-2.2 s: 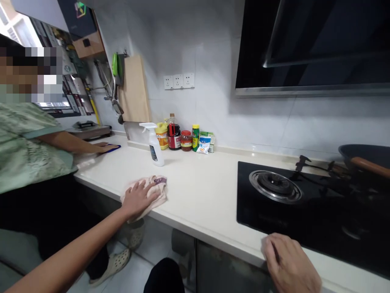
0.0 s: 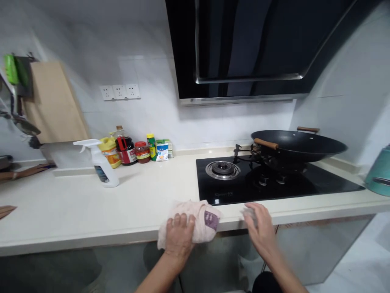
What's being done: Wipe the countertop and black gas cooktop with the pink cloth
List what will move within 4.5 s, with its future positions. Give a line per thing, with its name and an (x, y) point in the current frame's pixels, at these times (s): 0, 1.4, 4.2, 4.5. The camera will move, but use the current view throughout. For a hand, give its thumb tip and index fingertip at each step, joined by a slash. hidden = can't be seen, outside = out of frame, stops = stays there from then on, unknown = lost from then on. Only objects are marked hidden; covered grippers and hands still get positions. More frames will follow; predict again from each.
pink cloth with purple patch: (190, 222) (266, 208) (268, 166) (260, 165)
left hand: (188, 232)/(192, 216) (180, 201)/(177, 201) unknown
right hand: (244, 215)/(243, 207) (269, 226)/(255, 201) (260, 163)/(258, 163) (255, 166)/(252, 162)

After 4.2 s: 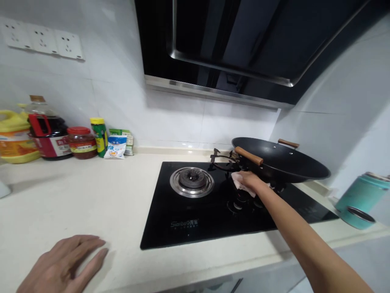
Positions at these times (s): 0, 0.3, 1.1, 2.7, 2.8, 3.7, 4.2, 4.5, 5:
pink cloth with purple patch: (245, 182) (236, 181) (207, 206) (219, 187) (222, 184) (169, 167) (155, 187) (154, 216) (159, 247)
right hand: (237, 178)/(235, 177) (231, 181)/(228, 176) (193, 217)/(189, 205) (213, 180)/(218, 179) (216, 176)/(221, 175) (167, 169)/(168, 163) (148, 194)/(150, 183) (139, 230)/(144, 210) (140, 245)/(140, 230)

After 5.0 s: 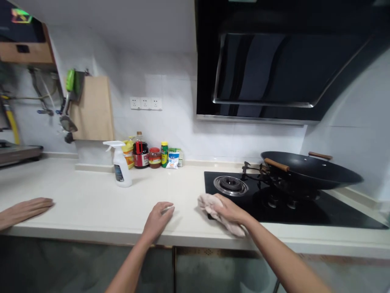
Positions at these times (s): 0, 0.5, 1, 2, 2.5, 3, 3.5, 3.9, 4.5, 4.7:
pink cloth with purple patch: (219, 214) (239, 211) (216, 199) (255, 212) (206, 218) (252, 228) (336, 229) (264, 232) (222, 207) (249, 189)
right hand: (212, 207)/(208, 202) (242, 187)/(240, 184) (209, 203)/(212, 193) (248, 211)/(250, 202) (198, 219)/(198, 213) (246, 223)/(247, 222) (324, 215)/(331, 216) (259, 221)/(265, 225) (215, 199)/(221, 199) (245, 185)/(250, 183)

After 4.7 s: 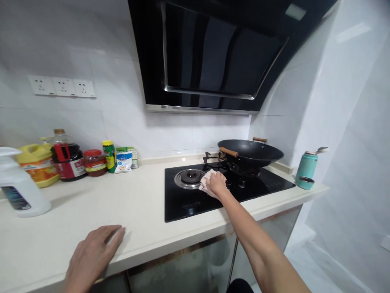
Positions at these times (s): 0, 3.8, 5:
pink cloth with purple patch: (209, 182) (216, 174) (171, 220)
right hand: (204, 180)/(209, 176) (216, 180)/(213, 174) (166, 227)/(167, 213)

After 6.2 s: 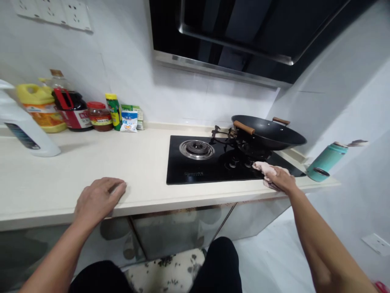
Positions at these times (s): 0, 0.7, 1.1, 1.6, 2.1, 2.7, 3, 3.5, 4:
pink cloth with purple patch: (269, 173) (208, 183) (146, 191) (215, 177) (168, 185) (171, 198) (200, 193) (267, 185) (254, 189)
left hand: (124, 183)/(123, 185) (124, 185)/(125, 185) (122, 186)/(124, 185) (122, 186)/(124, 186) (123, 185)/(125, 181) (165, 212)/(170, 190) (199, 211)/(208, 190) (281, 198)/(278, 186) (259, 199)/(260, 188)
right hand: (266, 172)/(269, 167) (202, 186)/(208, 179) (150, 185)/(153, 182) (222, 161)/(223, 154) (160, 182)/(165, 173) (227, 180)/(222, 179) (283, 173)/(276, 177) (285, 171)/(276, 175) (278, 173)/(276, 177)

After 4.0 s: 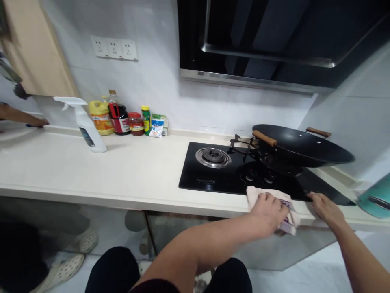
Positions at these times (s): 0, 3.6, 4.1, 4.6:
pink cloth with purple patch: (274, 208) (133, 157) (172, 145) (180, 145)
left hand: (279, 221)/(283, 209) (151, 152)/(148, 149) (184, 142)/(183, 142) (192, 141)/(188, 139)

